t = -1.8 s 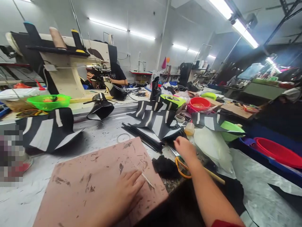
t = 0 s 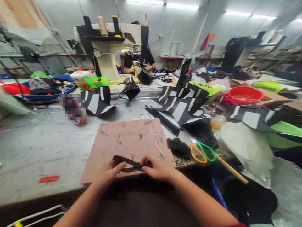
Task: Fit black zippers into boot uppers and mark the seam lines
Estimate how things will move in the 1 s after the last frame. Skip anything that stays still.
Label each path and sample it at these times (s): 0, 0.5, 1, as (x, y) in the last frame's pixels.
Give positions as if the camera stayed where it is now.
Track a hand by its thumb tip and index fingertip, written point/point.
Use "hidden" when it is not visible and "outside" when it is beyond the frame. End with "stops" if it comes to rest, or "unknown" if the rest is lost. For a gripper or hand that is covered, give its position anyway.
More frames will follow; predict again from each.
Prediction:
left hand: (126, 161)/(126, 160) (132, 167)/(135, 165) (133, 167)/(133, 166)
right hand: (146, 167)/(142, 165) (138, 167)/(136, 164) (140, 175)/(137, 166)

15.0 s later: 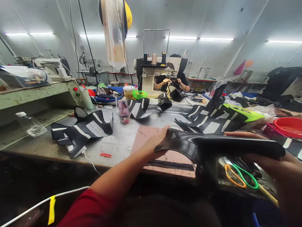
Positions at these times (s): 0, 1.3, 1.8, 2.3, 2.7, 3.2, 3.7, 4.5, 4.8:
black boot upper: (215, 151) (230, 222) (180, 194) (173, 182) (172, 187) (166, 176) (162, 169) stops
left hand: (172, 146)/(171, 126) (189, 214)/(196, 206) (157, 191)/(159, 192) (162, 184)/(164, 187) (162, 184)/(163, 192) (153, 171)/(155, 171) (151, 163)/(153, 164) (151, 164)/(154, 165) (154, 168)/(154, 163)
right hand: (240, 147)/(228, 134) (244, 217)/(232, 203) unknown

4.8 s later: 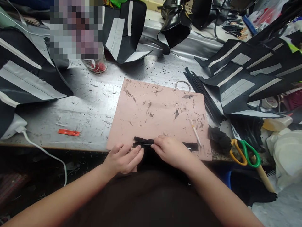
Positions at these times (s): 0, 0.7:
left hand: (142, 161)/(143, 150) (148, 160)/(150, 144)
right hand: (153, 144)/(157, 150) (160, 145)/(165, 146)

